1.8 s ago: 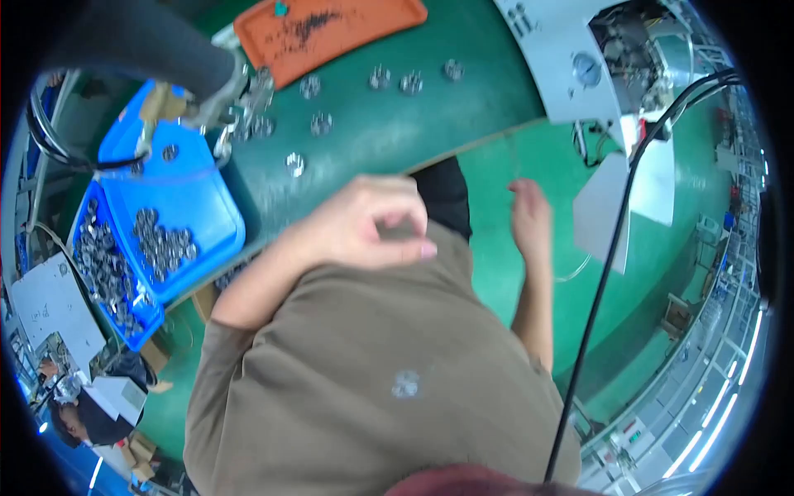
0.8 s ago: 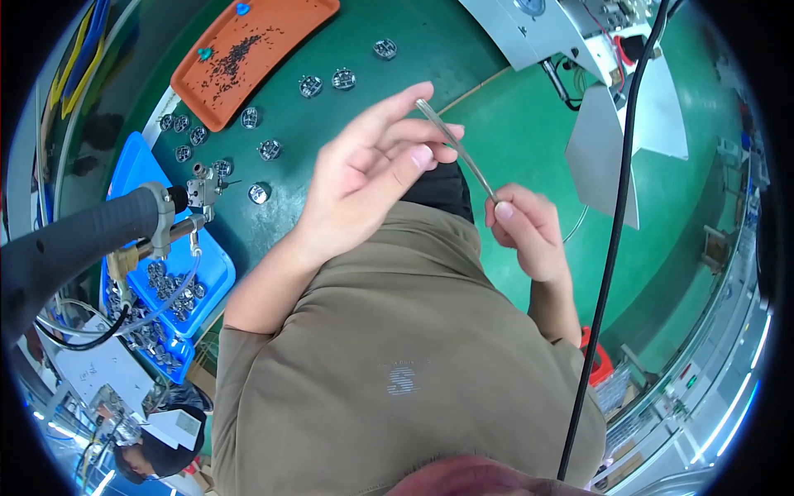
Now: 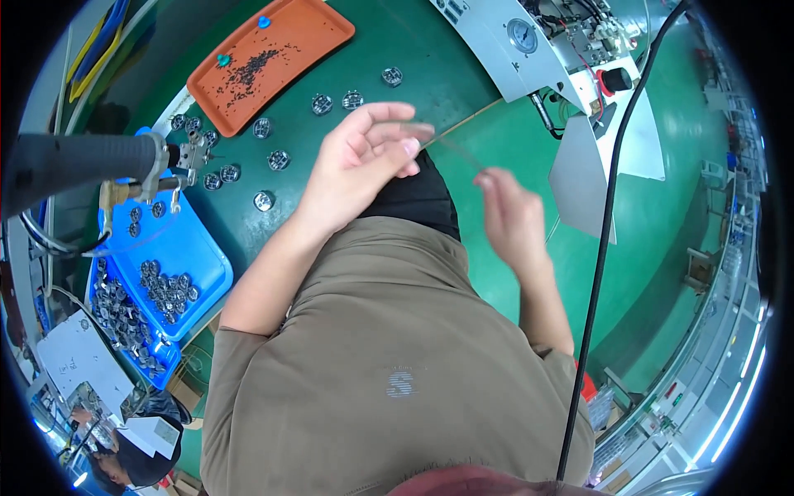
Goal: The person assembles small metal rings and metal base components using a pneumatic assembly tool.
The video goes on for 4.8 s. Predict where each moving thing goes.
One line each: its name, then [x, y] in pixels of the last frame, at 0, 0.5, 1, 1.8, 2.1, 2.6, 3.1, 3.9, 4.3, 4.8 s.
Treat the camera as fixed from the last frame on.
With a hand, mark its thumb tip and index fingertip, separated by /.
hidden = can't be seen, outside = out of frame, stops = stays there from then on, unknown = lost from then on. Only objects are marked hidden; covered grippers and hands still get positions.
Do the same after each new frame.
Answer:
clear flexible plastic tube: [471, 164] [480, 222] [481, 179] [465, 197] [446, 197] [444, 196] [465, 213] [469, 213] [449, 186] [436, 207]
left hand: [414, 148]/[411, 111] [364, 295]/[344, 279] [377, 301]/[364, 283] [412, 192]/[424, 160] [418, 183]/[424, 153] [418, 193]/[435, 178] [432, 205]/[454, 187] [434, 204]/[454, 184] [429, 180]/[430, 162] [412, 174]/[412, 148]
right hand: [486, 182]/[484, 176] [491, 214]/[491, 204] [513, 198]/[512, 196] [483, 222]/[478, 221] [463, 219]/[460, 209] [451, 204]/[449, 193] [430, 207]/[434, 203] [425, 213]/[422, 201] [435, 213]/[427, 205] [457, 233]/[441, 240]

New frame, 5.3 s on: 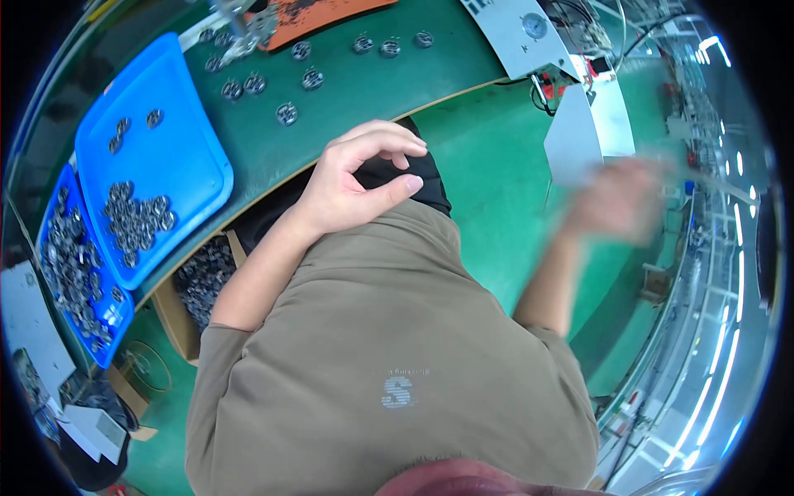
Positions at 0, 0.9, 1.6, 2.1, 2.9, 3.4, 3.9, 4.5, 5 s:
clear flexible plastic tube: [670, 170] [477, 172] [518, 130] [526, 137] [489, 131] [458, 212] [448, 170] [461, 176] [460, 189]
left hand: [419, 180]/[426, 151] [406, 210]/[412, 191] [429, 203]/[440, 181] [433, 186]/[444, 167] [439, 86]/[448, 83] [442, 166]/[439, 158] [444, 195]/[449, 185] [444, 182]/[449, 179] [437, 176]/[448, 172]
right hand: [600, 180]/[601, 164] [481, 164]/[475, 161] [527, 162]/[522, 155] [533, 163]/[526, 157] [507, 165]/[508, 151] [470, 196]/[470, 192] [455, 198]/[455, 192] [468, 198]/[466, 197] [464, 200]/[456, 203]

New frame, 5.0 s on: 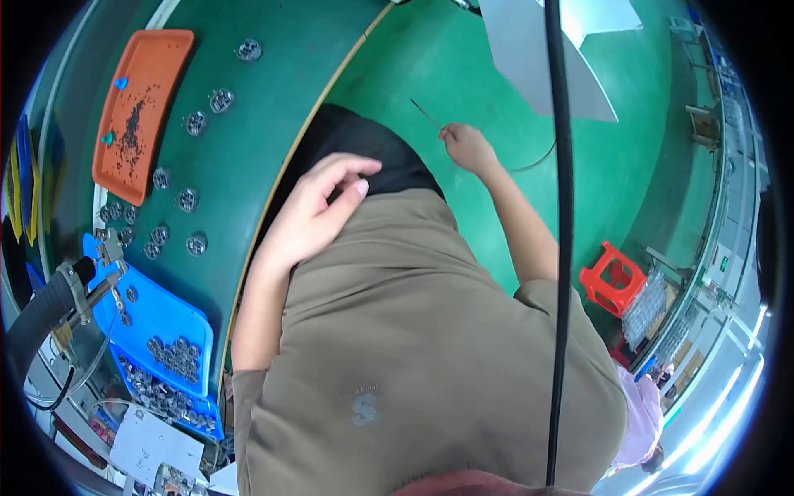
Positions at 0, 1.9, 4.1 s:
clear flexible plastic tube: [435, 124] [458, 123] [449, 158]
left hand: [361, 190]/[374, 171] [360, 228]/[358, 224] [311, 369]/[305, 361]
right hand: [446, 137]/[440, 140] [455, 127]/[456, 120] [462, 145]/[466, 140]

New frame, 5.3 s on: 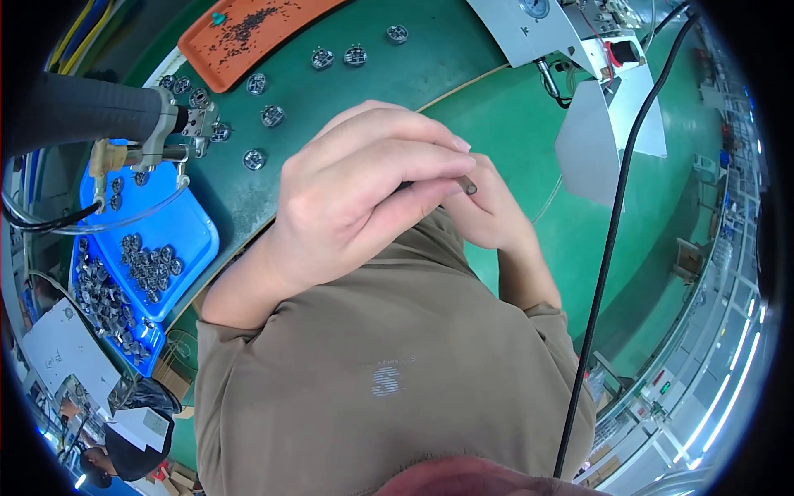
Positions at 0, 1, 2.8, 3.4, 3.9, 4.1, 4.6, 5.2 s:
clear flexible plastic tube: [468, 186] [402, 148] [490, 183] [570, 96] [489, 148] [505, 100] [484, 132] [439, 157]
round metal base component: hidden hidden [31, 223] [78, 175] [106, 200] [139, 196] [137, 202] [137, 202]
left hand: [429, 174]/[450, 155] [375, 134]/[389, 97] [150, 256]/[141, 235] [88, 166]/[80, 162] [119, 206]/[111, 194] [143, 206]/[134, 193] [280, 239]/[267, 205] [405, 150]/[414, 89]
right hand: [431, 173]/[412, 171] [423, 173]/[403, 187] [503, 177]/[511, 173] [575, 129]/[575, 106] [496, 169]/[492, 161] [517, 129]/[512, 114] [489, 159]/[486, 151] [468, 186]/[453, 185]

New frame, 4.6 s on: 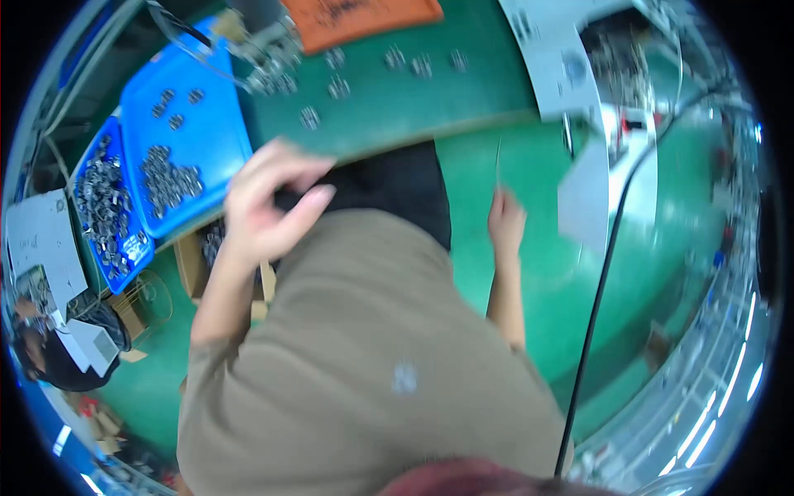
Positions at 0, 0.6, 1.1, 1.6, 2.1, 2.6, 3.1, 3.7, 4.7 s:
clear flexible plastic tube: [498, 174] [466, 162] [463, 163] [488, 198] [448, 239] [473, 187] [486, 185] [493, 193] [478, 236]
left hand: [318, 183]/[322, 149] [446, 144]/[465, 105] [438, 132]/[444, 117] [453, 129]/[448, 124] [443, 174]/[432, 185] [475, 183]/[461, 217] [465, 180]/[451, 215] [469, 195]/[483, 185] [456, 229]/[470, 226]
right hand: [495, 198]/[494, 190] [480, 196]/[468, 192] [471, 200]/[462, 190] [500, 248]/[505, 240] [471, 260]/[474, 260] [464, 245]/[466, 234] [506, 193]/[503, 176] [505, 200]/[510, 191] [487, 239]/[482, 231]

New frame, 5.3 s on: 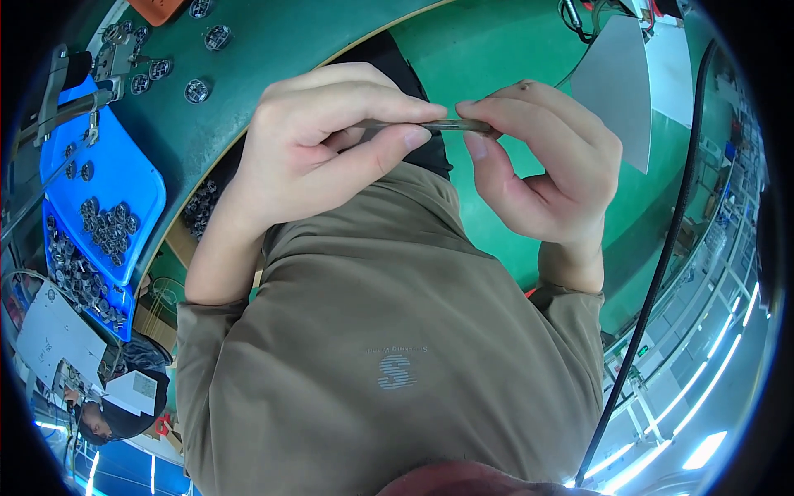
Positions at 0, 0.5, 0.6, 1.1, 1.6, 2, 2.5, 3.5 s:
clear flexible plastic tube: [452, 124] [461, 120] [461, 111] [464, 98] [452, 103] [405, 105] [477, 149] [474, 133]
left hand: [398, 136]/[427, 113] [398, 124]/[436, 101] [401, 123]/[435, 97] [420, 120]/[444, 87] [400, 119]/[423, 90] [379, 10]/[400, 14] [406, 82]/[417, 81] [341, 199]/[353, 176]
right hand: [476, 136]/[473, 115] [472, 126]/[481, 112] [471, 118]/[482, 106] [467, 108]/[479, 89] [457, 112]/[457, 86] [408, 160]/[422, 93] [487, 159]/[489, 162] [463, 135]/[466, 135]

